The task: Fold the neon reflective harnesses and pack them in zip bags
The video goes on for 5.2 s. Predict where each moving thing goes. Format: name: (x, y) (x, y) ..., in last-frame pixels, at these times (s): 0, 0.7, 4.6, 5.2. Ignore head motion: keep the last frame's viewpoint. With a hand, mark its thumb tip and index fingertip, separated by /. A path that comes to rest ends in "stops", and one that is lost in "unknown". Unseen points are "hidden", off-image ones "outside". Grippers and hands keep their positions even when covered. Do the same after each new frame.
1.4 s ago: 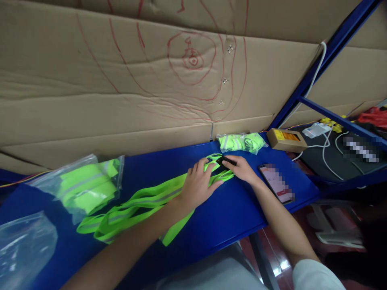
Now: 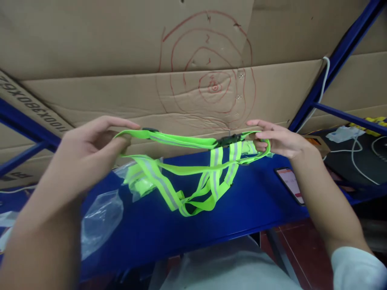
neon reflective harness: (193, 165) (212, 176) (207, 191) (203, 203)
right hand: (254, 138)/(245, 126) (226, 140)/(234, 149) (332, 149)/(319, 146) (316, 166)/(303, 156)

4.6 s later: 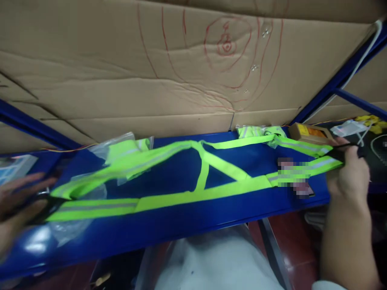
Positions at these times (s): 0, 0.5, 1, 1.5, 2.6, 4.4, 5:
neon reflective harness: (203, 177) (198, 189) (193, 189) (192, 191) (201, 184) (218, 179) (181, 182)
right hand: (353, 146)/(338, 141) (331, 163)/(316, 151) (321, 175)/(311, 166) (308, 174)/(303, 165) (222, 199)/(210, 195) (234, 129)/(236, 135) (223, 165)/(230, 166)

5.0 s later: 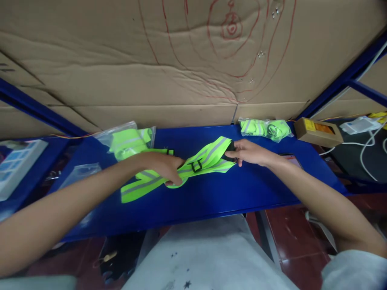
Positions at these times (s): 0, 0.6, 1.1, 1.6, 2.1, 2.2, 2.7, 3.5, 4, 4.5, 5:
neon reflective harness: (180, 171) (190, 164) (191, 168) (196, 167) (195, 168) (195, 168) (196, 167) (200, 166) (203, 169) (206, 166) (208, 165)
left hand: (176, 184)/(180, 179) (184, 182)/(195, 157) (231, 168)/(238, 155) (227, 169)/(232, 157) (226, 171)/(234, 161) (226, 171)/(233, 163) (217, 168)/(224, 164) (234, 180)/(232, 164) (231, 184)/(229, 172) (230, 181)/(227, 161) (229, 180)/(224, 164)
right hand: (222, 156)/(229, 158) (235, 160)/(238, 162) (246, 158)/(248, 157) (237, 156)/(237, 144) (238, 157)/(241, 146) (238, 157)/(242, 146) (238, 160)/(241, 150) (240, 160)/(233, 147) (233, 160)/(237, 154) (237, 157)/(232, 152) (230, 159)/(234, 153)

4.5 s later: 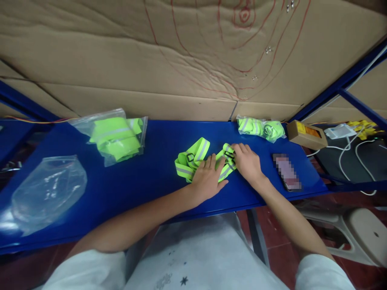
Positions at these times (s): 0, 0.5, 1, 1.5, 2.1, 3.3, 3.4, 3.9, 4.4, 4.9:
neon reflective harness: (203, 163) (205, 162) (226, 161) (221, 158) (209, 162) (220, 164) (218, 164) (217, 168) (224, 168) (219, 162)
left hand: (227, 179)/(224, 158) (226, 178)/(222, 161) (210, 179)/(203, 158) (254, 177)/(247, 146) (236, 170)/(230, 154) (221, 183)/(220, 169) (219, 184)/(218, 172) (212, 183)/(225, 182) (227, 166)/(227, 163) (224, 161)/(220, 151)
right hand: (235, 155)/(231, 150) (228, 157)/(231, 151) (242, 155)/(248, 148) (246, 154)/(248, 146) (240, 158)/(235, 146) (229, 163)/(222, 156) (227, 168)/(220, 160) (223, 192)/(216, 168) (224, 173)/(225, 153) (220, 168)/(220, 151)

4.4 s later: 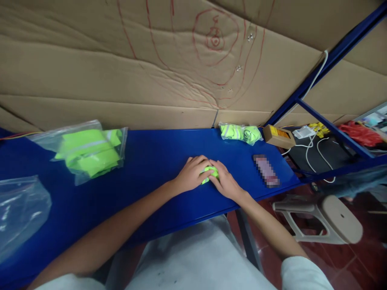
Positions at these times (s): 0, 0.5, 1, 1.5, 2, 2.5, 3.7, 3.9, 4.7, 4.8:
neon reflective harness: (210, 172) (205, 167) (202, 166) (197, 171) (199, 165) (200, 168) (204, 170) (205, 169) (205, 166) (204, 166)
clear plastic zip bag: (20, 213) (20, 213) (20, 213) (20, 213) outside (167, 179) (180, 175) (181, 174) (183, 170) (182, 169)
left hand: (212, 170)/(213, 168) (210, 166)/(205, 157) (211, 161)/(199, 160) (188, 153)/(185, 148) (46, 204)/outside (175, 186)/(173, 162) (198, 188)/(192, 157) (204, 186)/(195, 157) (208, 178)/(201, 154) (207, 177)/(202, 154)
right hand: (210, 177)/(209, 158) (206, 173)/(206, 157) (201, 170)/(204, 157) (198, 171)/(199, 161) (201, 165)/(201, 156) (202, 167)/(202, 159) (207, 167)/(204, 158) (206, 167)/(203, 157) (201, 165)/(210, 155) (200, 165)/(210, 155)

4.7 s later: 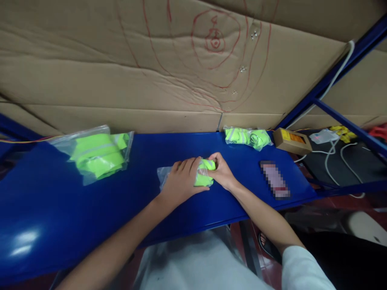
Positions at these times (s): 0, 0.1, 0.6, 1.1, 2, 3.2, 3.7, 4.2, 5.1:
neon reflective harness: (204, 173) (203, 173) (197, 180) (166, 186) (182, 193) (186, 190) (187, 190) (188, 193) (192, 203)
clear plastic zip bag: (181, 176) (181, 175) (180, 182) (176, 184) (182, 188) (186, 184) (187, 185) (188, 188) (192, 200)
left hand: (207, 186)/(200, 160) (206, 184)/(201, 160) (203, 184)/(199, 164) (202, 182)/(203, 160) (180, 164)/(189, 162) (174, 159)/(182, 161) (176, 162)/(184, 162) (180, 165)/(187, 163) (191, 175)/(191, 178)
right hand: (198, 173)/(210, 161) (197, 172)/(210, 161) (197, 176)/(199, 168) (193, 190)/(190, 182) (205, 174)/(202, 169) (208, 163)/(209, 164) (206, 165)/(209, 166) (202, 168)/(204, 168) (196, 176)/(199, 177)

